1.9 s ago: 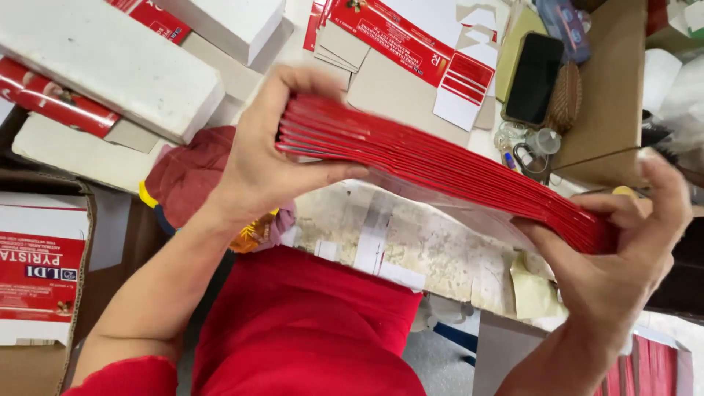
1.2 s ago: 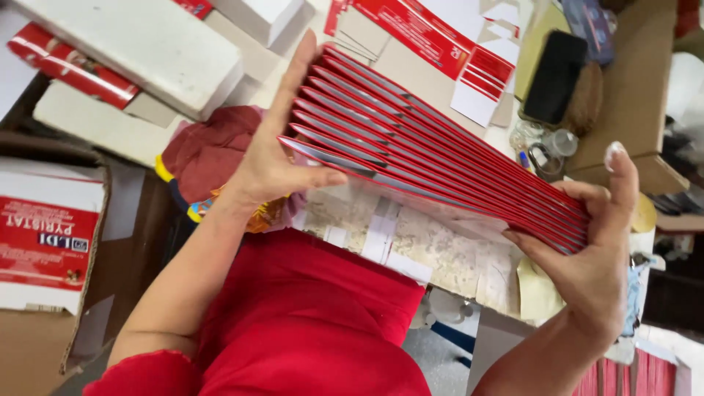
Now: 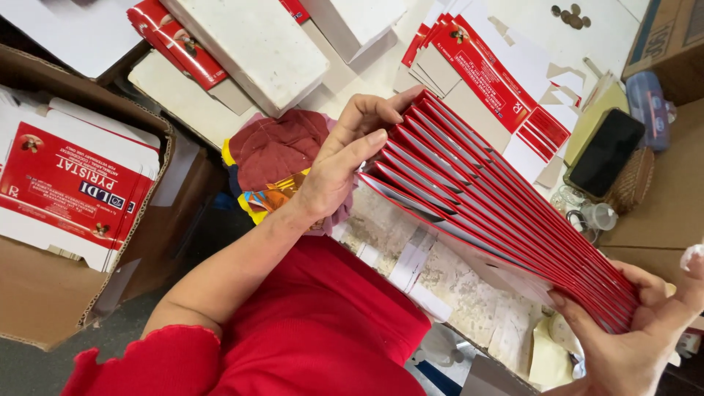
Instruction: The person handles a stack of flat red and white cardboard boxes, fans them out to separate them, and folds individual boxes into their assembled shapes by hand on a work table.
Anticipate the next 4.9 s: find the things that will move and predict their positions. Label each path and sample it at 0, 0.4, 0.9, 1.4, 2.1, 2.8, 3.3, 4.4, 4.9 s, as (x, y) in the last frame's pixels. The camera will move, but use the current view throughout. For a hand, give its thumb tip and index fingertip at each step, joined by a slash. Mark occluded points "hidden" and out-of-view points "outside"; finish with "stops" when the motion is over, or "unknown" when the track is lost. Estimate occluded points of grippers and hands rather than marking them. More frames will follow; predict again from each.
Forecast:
stack of flat red and white cartons: (495, 215) (494, 221) (493, 220) (485, 224) (489, 221) (430, 234) (436, 235) hidden (387, 145)
single red and white carton: (491, 93) (491, 93) (491, 93) (491, 93) (491, 93) (491, 93) (498, 99) (411, 239) (448, 264)
left hand: (380, 135)/(390, 120) (379, 137)/(386, 136) (376, 138)/(385, 140) (363, 153)/(377, 154) (349, 172)/(390, 142) (450, 209)/(452, 183) (450, 217)/(475, 188) (373, 118)/(419, 138) (417, 181)/(397, 192)
right hand: (561, 296)/(651, 276) (562, 300)/(686, 269) (559, 303)/(690, 268) (549, 315)/(689, 279) (563, 313)/(694, 302) (527, 213)/(576, 179) (534, 161)/(589, 136) (491, 232)/(542, 208) (572, 271)/(618, 266)

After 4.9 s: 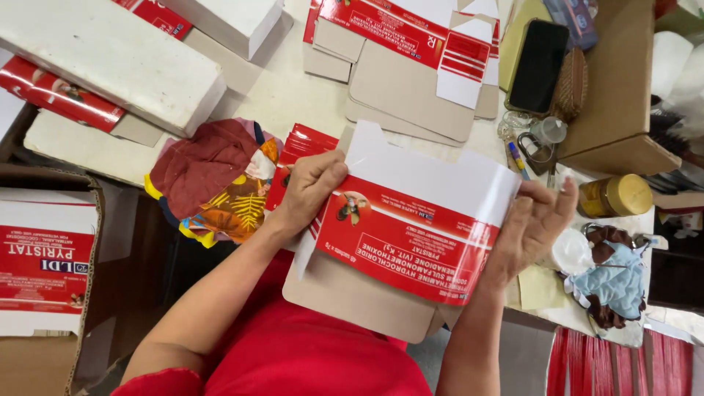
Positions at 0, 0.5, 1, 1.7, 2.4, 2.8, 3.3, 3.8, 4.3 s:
single red and white carton: (398, 236) (356, 210) (384, 214) (384, 215) (382, 213) (382, 209) (375, 214) (384, 220) (401, 237)
left hand: (343, 164)/(331, 180) (299, 133)/(312, 106) (360, 219)/(334, 144) (364, 221)/(336, 153) (361, 226)/(334, 155) (361, 211)/(327, 167) (362, 215)/(324, 175) (400, 167)/(445, 127) (379, 257)/(383, 246)
right hand: (521, 202)/(564, 183) (423, 214)/(501, 169) (445, 209)/(524, 171) (582, 257)/(603, 232) (525, 221)/(527, 216) (444, 197)/(443, 162) (421, 190)/(406, 164) (485, 227)/(558, 222) (436, 249)/(476, 169)

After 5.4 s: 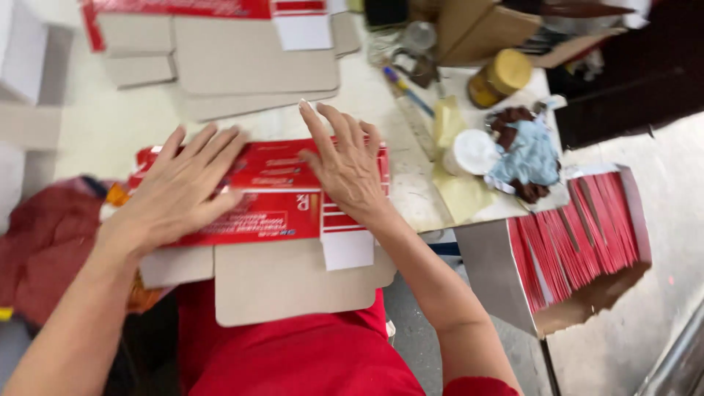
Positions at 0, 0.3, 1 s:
stack of flat red and white cartons: (269, 181) (271, 189) (322, 142)
left hand: (235, 193)/(235, 138) (245, 197)/(242, 132) (233, 196)/(247, 86)
right hand: (311, 139)/(310, 96) (307, 216)/(292, 110) (327, 195)/(346, 32)

